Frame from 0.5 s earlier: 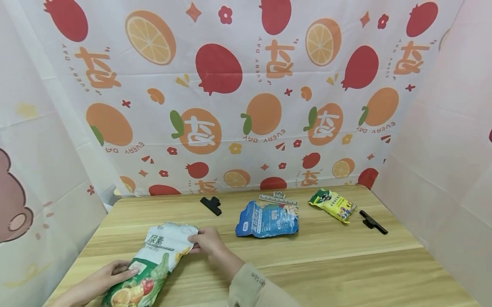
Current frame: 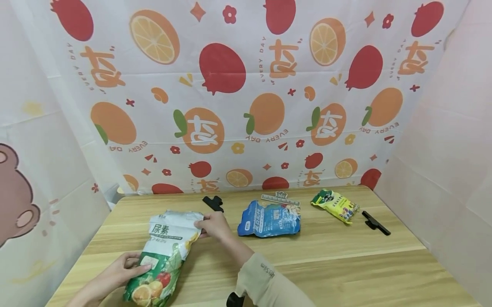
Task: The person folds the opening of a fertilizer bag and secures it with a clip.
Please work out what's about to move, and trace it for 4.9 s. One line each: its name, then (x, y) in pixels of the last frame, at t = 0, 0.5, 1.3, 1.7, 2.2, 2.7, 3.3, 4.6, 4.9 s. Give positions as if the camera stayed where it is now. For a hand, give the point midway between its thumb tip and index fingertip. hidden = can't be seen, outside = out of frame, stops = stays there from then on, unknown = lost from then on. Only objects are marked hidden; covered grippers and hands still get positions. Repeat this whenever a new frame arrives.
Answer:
green and white fertilizer bag: (164, 256) (169, 250) (175, 243) (175, 243) (176, 246) stops
left hand: (130, 260) (137, 256) (148, 244) (150, 245) (139, 232) (133, 230) (134, 231) (136, 229) (141, 233)
right hand: (179, 225) (181, 216) (181, 209) (179, 215) (180, 223) (182, 226) (176, 232) (165, 237) (166, 235)

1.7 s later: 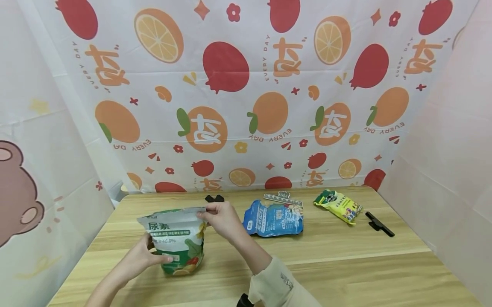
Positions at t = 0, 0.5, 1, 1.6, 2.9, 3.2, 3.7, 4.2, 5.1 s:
left hand: (153, 243) (142, 230) (136, 228) (137, 229) (139, 227) (144, 231) (150, 234) stops
right hand: (182, 214) (183, 222) (184, 224) (178, 231) (168, 235) (169, 234) stops

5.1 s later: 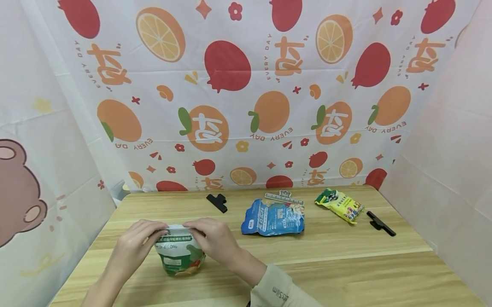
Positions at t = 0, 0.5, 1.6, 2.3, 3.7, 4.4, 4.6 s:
green and white fertilizer bag: (179, 249) (181, 251) (181, 252) (179, 251) (179, 252) (178, 245) (177, 238)
left hand: (152, 232) (161, 235) (162, 239) (144, 234) (144, 237) (142, 229) (142, 222)
right hand: (172, 229) (172, 229) (171, 235) (180, 237) (178, 238) (177, 229) (177, 223)

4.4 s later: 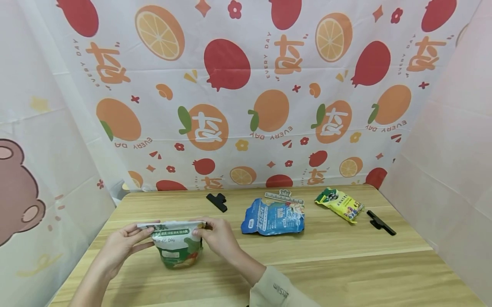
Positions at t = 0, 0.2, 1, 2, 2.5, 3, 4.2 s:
left hand: (141, 228) (141, 221) (143, 215) (159, 221) (159, 221) (159, 221) (141, 219)
right hand: (176, 228) (177, 222) (175, 219) (169, 219) (165, 220) (167, 219) (175, 219)

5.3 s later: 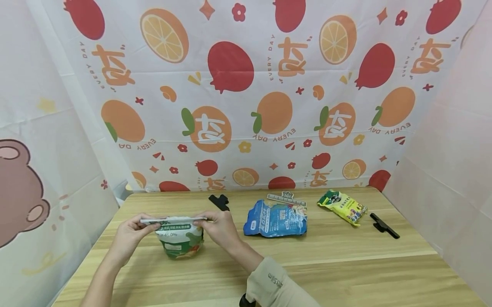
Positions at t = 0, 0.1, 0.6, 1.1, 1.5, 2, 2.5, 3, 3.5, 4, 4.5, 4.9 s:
left hand: (146, 225) (146, 225) (148, 222) (163, 224) (161, 225) (153, 225) (149, 223) stops
right hand: (178, 222) (178, 222) (177, 220) (172, 221) (172, 221) (173, 222) (174, 222) (176, 208) (197, 189) (207, 208) (210, 216) (209, 212)

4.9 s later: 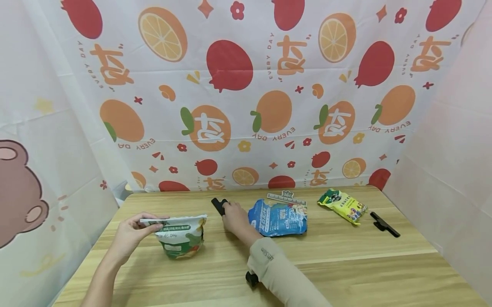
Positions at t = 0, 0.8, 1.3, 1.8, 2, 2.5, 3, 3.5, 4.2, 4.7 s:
black bag clip: (219, 206) (220, 208) (220, 210) (219, 211) (221, 211) (224, 219) (219, 212) (211, 201) (202, 189) (192, 193)
right hand: (209, 211) (207, 213) (210, 213) (212, 211) (213, 210) (210, 210) (209, 204) (204, 193) (198, 184) (189, 190)

